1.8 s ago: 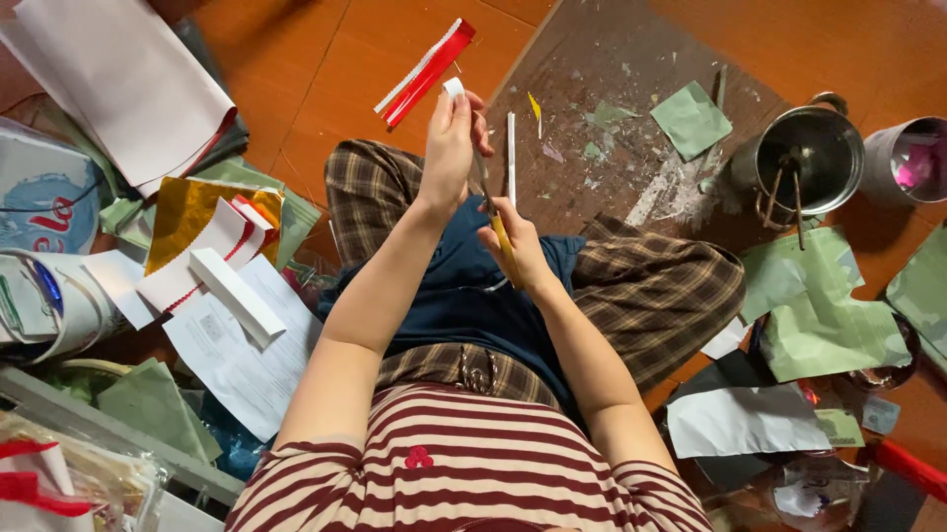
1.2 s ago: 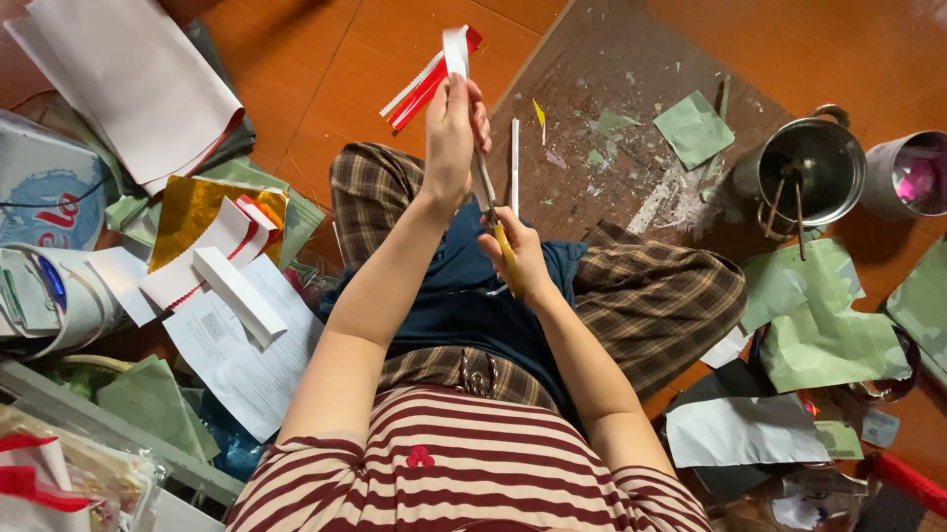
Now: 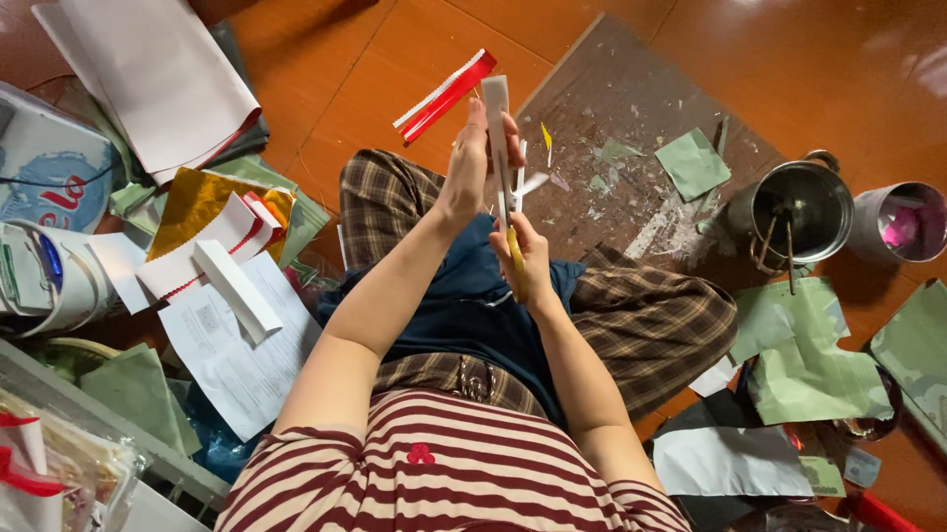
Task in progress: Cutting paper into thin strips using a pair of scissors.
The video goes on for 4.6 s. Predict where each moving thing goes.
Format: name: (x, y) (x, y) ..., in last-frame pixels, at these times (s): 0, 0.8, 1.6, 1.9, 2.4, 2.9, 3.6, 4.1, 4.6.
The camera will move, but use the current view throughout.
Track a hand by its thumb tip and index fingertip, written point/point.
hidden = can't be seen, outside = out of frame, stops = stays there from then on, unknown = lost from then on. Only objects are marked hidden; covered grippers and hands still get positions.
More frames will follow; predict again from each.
gold-handled scissors: (509, 223) (513, 221) (519, 213) (595, 201) (646, 206) (601, 216) (591, 211) stops
folded white paper: (499, 140) (505, 163) (514, 183) (472, 129) (538, 208) (295, 58) (265, 38) (256, 18) outside
left hand: (470, 102)/(511, 130) (495, 132)/(494, 134) (505, 149)/(505, 150) (470, 127)/(475, 115) (518, 221)/(536, 215) (312, 84)/(302, 64) (333, 59)/(332, 58) (332, 29)/(305, 3) (328, 2)/outside
right hand: (490, 231)/(494, 227) (491, 229)/(497, 226) (498, 221)/(507, 206) (573, 209)/(581, 198) (618, 209)/(636, 183) (582, 216)/(589, 204) (575, 212)/(580, 204) stops

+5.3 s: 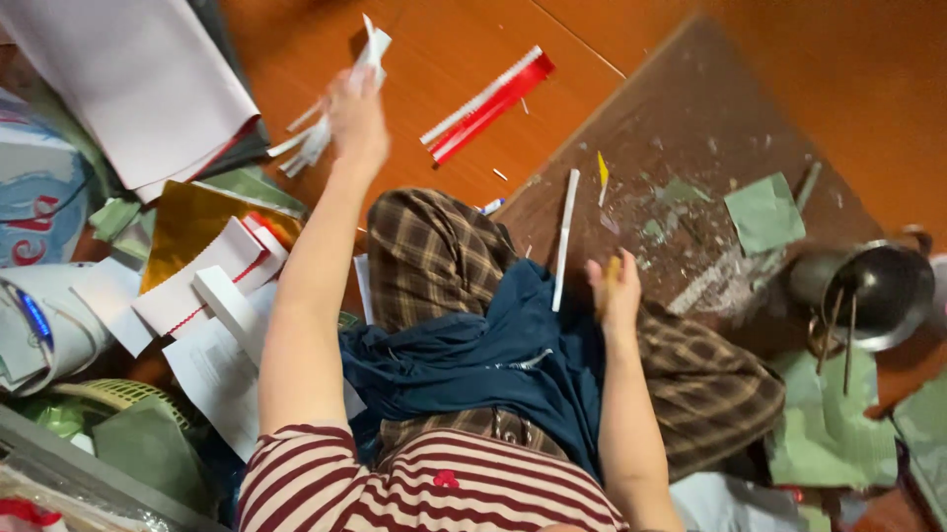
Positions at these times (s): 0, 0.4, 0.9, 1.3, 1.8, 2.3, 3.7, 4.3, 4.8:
gold-handled scissors: (613, 263) (583, 265) (619, 260) (618, 265) (609, 258) (578, 274) (526, 319) (527, 316) (527, 309)
folded white paper: (343, 103) (358, 160) stops
folded white paper: (234, 310) (234, 310) (234, 310) (234, 310) (275, 320) (386, 289) (498, 252) (502, 262) (504, 266)
red and white paper strip: (487, 105) (488, 95) (450, 238) stops
thin white paper strip: (565, 239) (565, 239) (610, 216) (412, 194) (370, 281) stops
left hand: (369, 112)/(364, 78) (458, 136)/(452, 132) (598, 266)/(591, 259) (426, 191)/(436, 187) (290, 290)/(241, 296) (373, 232)/(406, 224) (481, 192)/(498, 179) (482, 196)/(507, 182) (482, 203)/(510, 203)
right hand: (595, 261)/(612, 247) (580, 276)/(592, 258) (592, 273)/(606, 255) (595, 274)/(604, 262) (591, 267)/(599, 255) (560, 288)/(563, 269) (516, 348)/(509, 305) (511, 333)/(512, 313) (512, 325)/(508, 312)

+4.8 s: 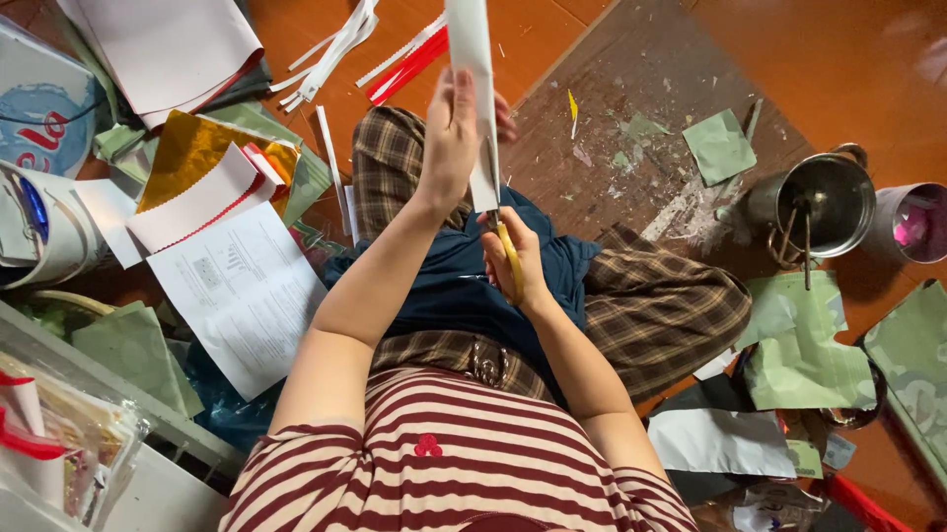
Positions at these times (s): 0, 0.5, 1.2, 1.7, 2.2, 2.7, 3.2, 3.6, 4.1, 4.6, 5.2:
gold-handled scissors: (500, 219) (495, 220) (503, 212) (506, 212) (517, 207) (533, 194) (540, 202) (536, 214) (594, 191) (525, 217) (499, 215)
folded white paper: (475, 96) (469, 107) (490, 133) (497, 167) (510, 190) (520, 192) (495, 172) (479, 181) (518, 220) (474, 75) (474, 91)
left hand: (461, 78)/(490, 86) (454, 72)/(471, 89) (480, 104)/(487, 129) (480, 67)/(483, 92) (511, 100)/(506, 116) (532, 138)/(526, 148) (513, 136)/(517, 140) (511, 164)/(514, 168) (531, 220)/(531, 213) (469, 69)/(497, 80) (471, 84)/(497, 90)
right hand: (483, 233)/(480, 222) (482, 238)/(488, 203) (486, 216)/(482, 209) (489, 221)/(488, 209) (501, 211)/(501, 199) (515, 197)/(514, 182) (515, 230)/(532, 194) (513, 235)/(527, 210) (589, 188)/(578, 182) (512, 233)/(507, 214) (482, 229)/(485, 219)

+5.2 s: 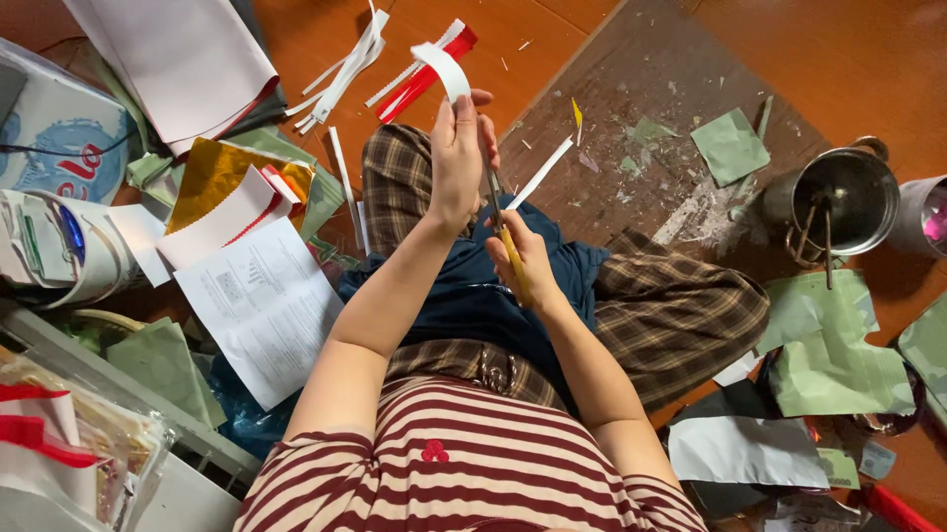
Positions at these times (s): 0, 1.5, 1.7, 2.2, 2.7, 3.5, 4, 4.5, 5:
gold-handled scissors: (500, 222) (505, 215) (508, 220) (513, 214) (516, 212) (537, 208) (495, 214) (493, 210) (498, 221)
folded white paper: (462, 103) (490, 169) (491, 175) (502, 188) (506, 199) (520, 116) (463, 99) (467, 90) (470, 113)
left hand: (461, 96)/(488, 100) (470, 86)/(495, 98) (468, 91)/(495, 96) (490, 120)/(488, 127) (501, 136)/(498, 144) (504, 135)/(515, 148) (470, 91)/(489, 105) stops
right hand: (484, 237)/(487, 227) (488, 231)/(495, 203) (489, 232)/(493, 215) (494, 222)/(499, 213) (495, 217)/(499, 211) (536, 213)/(519, 202) (479, 229)/(482, 206) (476, 223)/(483, 206) (476, 220)/(483, 213)

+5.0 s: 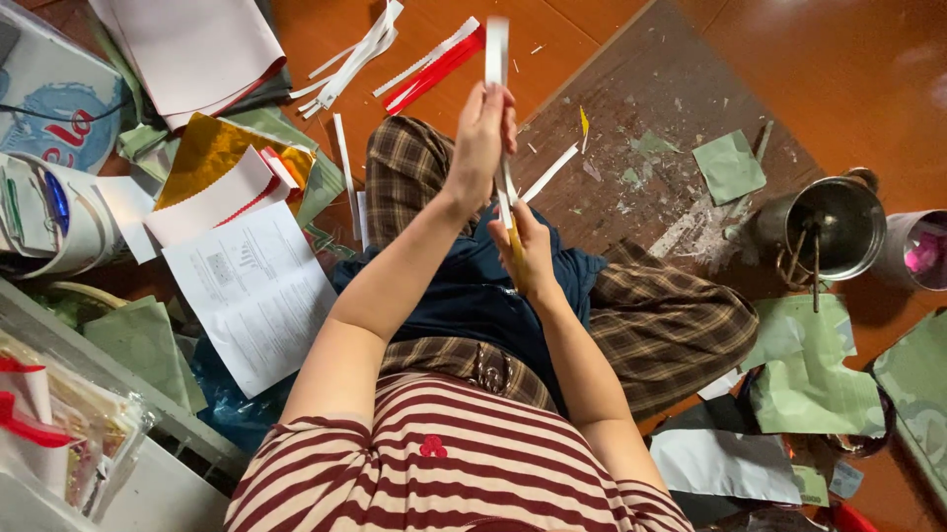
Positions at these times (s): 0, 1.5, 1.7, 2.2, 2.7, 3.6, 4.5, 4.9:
gold-handled scissors: (511, 222) (531, 228) (530, 229) (530, 220) (596, 179) (571, 198) (672, 199) (674, 189)
folded white paper: (497, 111) (524, 178) (522, 180) (526, 176) (513, 207) outside hidden hidden
thin white paper strip: (549, 174) (549, 174) (549, 174) (549, 174) (549, 174) (549, 174) (387, 68) (400, 123)
left hand: (495, 88)/(513, 107) (513, 122)/(514, 125) (516, 126)/(516, 129) (514, 132)/(513, 131) (538, 189)/(536, 185) outside (391, 80)/(390, 86) (393, 172)/(395, 180)
right hand: (490, 219)/(496, 212) (509, 220)/(510, 212) (510, 225)/(509, 214) (507, 232)/(521, 202) (553, 192)/(575, 168) (544, 206)/(564, 191) (653, 198)/(687, 194) (618, 181)/(615, 179)

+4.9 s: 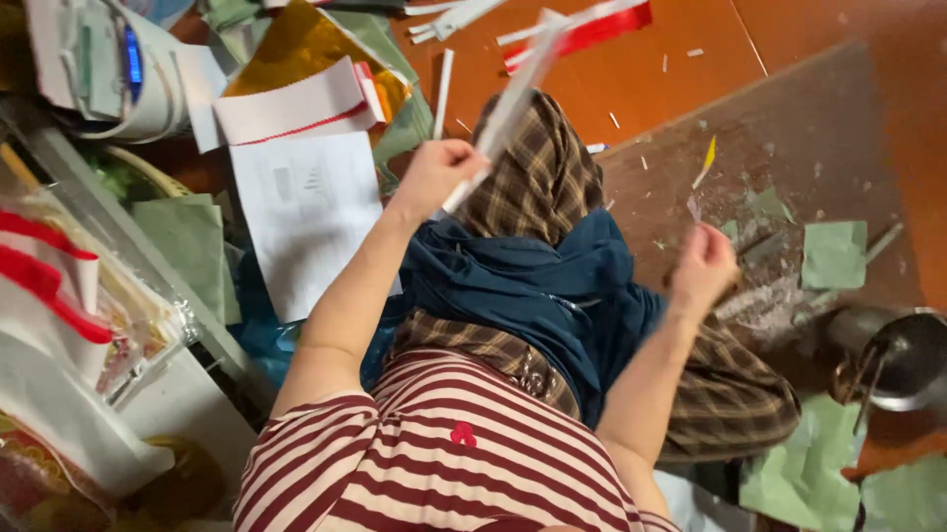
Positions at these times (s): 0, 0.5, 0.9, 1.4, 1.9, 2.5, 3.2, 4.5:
thin white paper strip: (442, 95) (442, 95) (442, 95) (386, 81) (244, 153) (235, 204) (238, 213) hidden
thin white paper strip: (506, 112) (545, 165) (465, 83) (418, 75) (286, 145) (258, 199) (262, 209) (180, 200)
printed white sheet: (306, 219) (306, 219) (306, 219) (306, 219) (306, 219) (314, 245) (326, 248) (241, 243)
left hand: (478, 156)/(478, 164) (491, 183)/(491, 183) (466, 135)/(439, 123) (413, 127)/(409, 118) (274, 175)/(271, 173) (282, 250)/(248, 239) (292, 241)/(259, 241) (488, 167)/(485, 157)
right hand: (699, 228)/(695, 223) (689, 195)/(678, 199) (723, 208)/(709, 209) (707, 203)/(697, 203) (702, 199)/(691, 199) (690, 192)/(680, 192) (682, 196)/(672, 196) (690, 277)/(684, 277)

